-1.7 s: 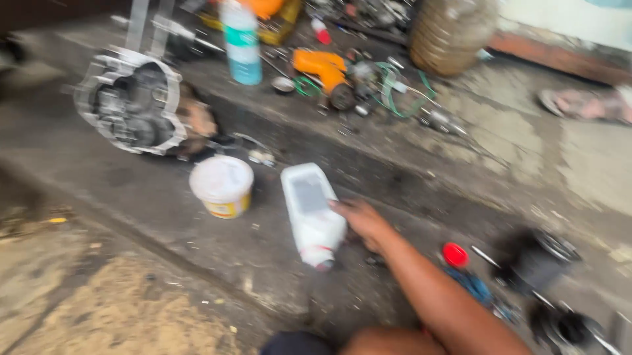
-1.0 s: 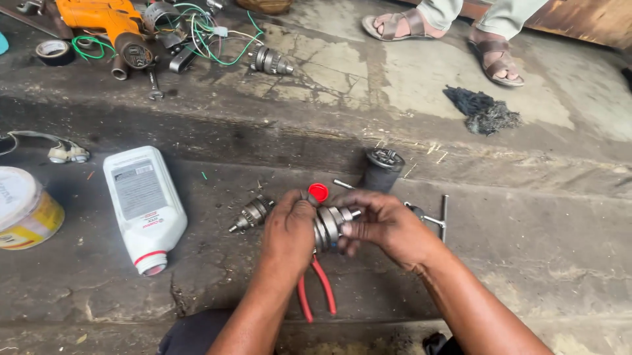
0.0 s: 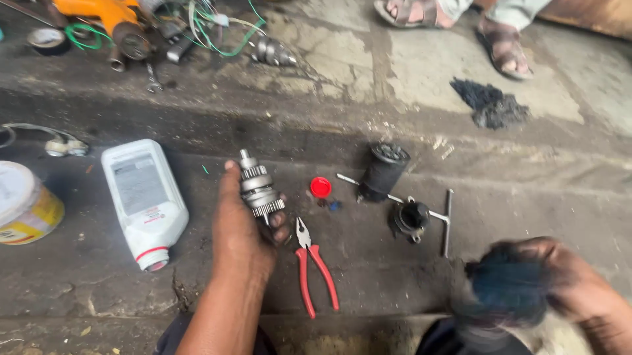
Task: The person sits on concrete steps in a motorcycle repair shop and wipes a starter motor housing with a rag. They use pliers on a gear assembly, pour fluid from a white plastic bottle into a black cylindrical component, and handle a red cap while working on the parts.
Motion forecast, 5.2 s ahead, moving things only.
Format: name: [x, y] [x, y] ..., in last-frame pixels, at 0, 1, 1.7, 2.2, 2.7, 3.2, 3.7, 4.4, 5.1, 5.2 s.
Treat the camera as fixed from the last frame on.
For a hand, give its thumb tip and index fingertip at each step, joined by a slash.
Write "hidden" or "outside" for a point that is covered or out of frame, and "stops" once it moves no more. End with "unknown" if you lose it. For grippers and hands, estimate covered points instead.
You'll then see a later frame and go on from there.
metal starter gear assembly: [259, 189] [266, 191] [268, 198] [378, 203] [430, 219] [432, 221] [439, 222] stops
red bottle cap: [320, 186] [320, 186] [325, 190] [433, 193] [477, 211] [482, 213] [490, 212] stops
left hand: [226, 164]/[261, 179] [252, 177]/[269, 188] [249, 192]/[266, 195] [363, 191]/[376, 202] [413, 210]/[429, 220] [417, 213]/[429, 223] [421, 213]/[432, 223] [419, 211]/[427, 219] stops
right hand: [515, 274]/[494, 258] [340, 316]/[324, 301] [323, 204]/[333, 184] [431, 218]/[433, 177] [469, 234]/[479, 192] [476, 238]/[480, 196] [485, 238]/[491, 195] stops

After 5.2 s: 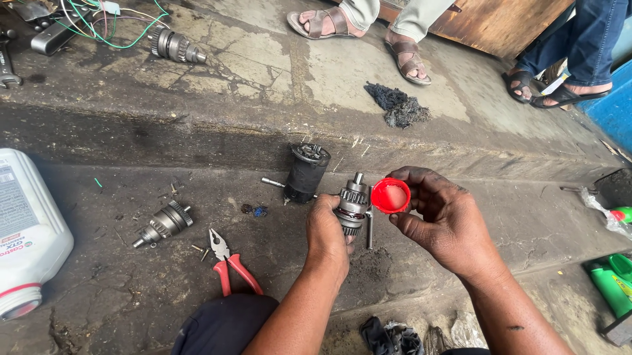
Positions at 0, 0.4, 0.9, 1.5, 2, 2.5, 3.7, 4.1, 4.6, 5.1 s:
metal starter gear assembly: [354, 206] [350, 205] [340, 202] [302, 184] [322, 197] [373, 240] [361, 257] [364, 250] [369, 253] [369, 248]
red bottle cap: [391, 195] [387, 191] [370, 209] [304, 244] [294, 246] [284, 248] stops
left hand: [336, 197]/[347, 208] [333, 197]/[345, 206] [323, 195]/[339, 203] [277, 176]/[292, 170] [276, 169]/[305, 174] [356, 203]/[362, 217] [354, 189]/[355, 227] [355, 219]/[356, 228] [360, 223]/[362, 230] [358, 214]/[354, 226]
right hand: [391, 220]/[394, 178] [387, 215]/[393, 177] [368, 230]/[379, 195] [300, 262]/[301, 228] [341, 230]/[341, 200] [379, 235]/[378, 241] [365, 276]/[369, 242] [373, 247]/[363, 251] [381, 248]/[365, 254] [382, 239]/[363, 252]

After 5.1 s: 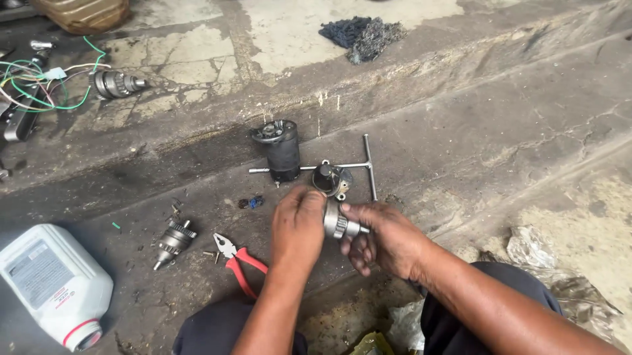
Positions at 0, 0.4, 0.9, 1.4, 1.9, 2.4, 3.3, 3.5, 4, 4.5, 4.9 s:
metal starter gear assembly: [339, 221] [332, 208] [317, 209] [289, 203] [289, 201] [280, 200] [290, 195] [288, 210] [181, 203] [202, 197] [224, 186]
red bottle cap: [274, 242] [274, 242] [274, 242] [274, 242] [274, 242] hidden hidden hidden [279, 244] [273, 183] [234, 168]
left hand: [313, 192]/[320, 203] [307, 194]/[316, 191] [290, 192]/[301, 189] [264, 194]/[277, 186] [259, 192]/[273, 186] [254, 192]/[268, 184] [257, 185]/[272, 183] [246, 172]/[290, 193] [135, 189]/[188, 199] [162, 181]/[209, 189] [185, 171]/[225, 178]
right hand: [345, 210]/[337, 226] [341, 210]/[334, 205] [328, 224]/[322, 186] [291, 217]/[287, 179] [296, 203]/[296, 188] [276, 210]/[280, 192] [296, 201]/[287, 181] [298, 206]/[274, 186] [284, 264]/[275, 227] [276, 209]/[268, 167] [243, 196]/[227, 145]

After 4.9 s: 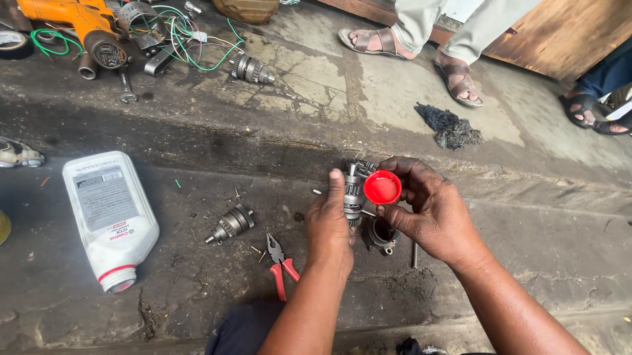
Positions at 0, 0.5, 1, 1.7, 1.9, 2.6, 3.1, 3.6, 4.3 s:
metal starter gear assembly: [353, 196] [354, 198] [353, 196] [349, 193] [331, 180] stops
red bottle cap: [382, 187] [379, 185] [381, 183] [375, 192] [383, 176] [381, 154] [379, 152] stops
left hand: [334, 171]/[348, 190] [335, 171]/[353, 185] [334, 173]/[353, 184] [330, 169]/[349, 188] [314, 161]/[330, 176] [303, 155]/[325, 163] stops
right hand: [380, 213]/[383, 167] [376, 211]/[377, 165] [379, 209]/[378, 162] [370, 213]/[382, 173] [378, 194]/[390, 160] [379, 168]/[383, 141] [378, 167]/[379, 139] stops

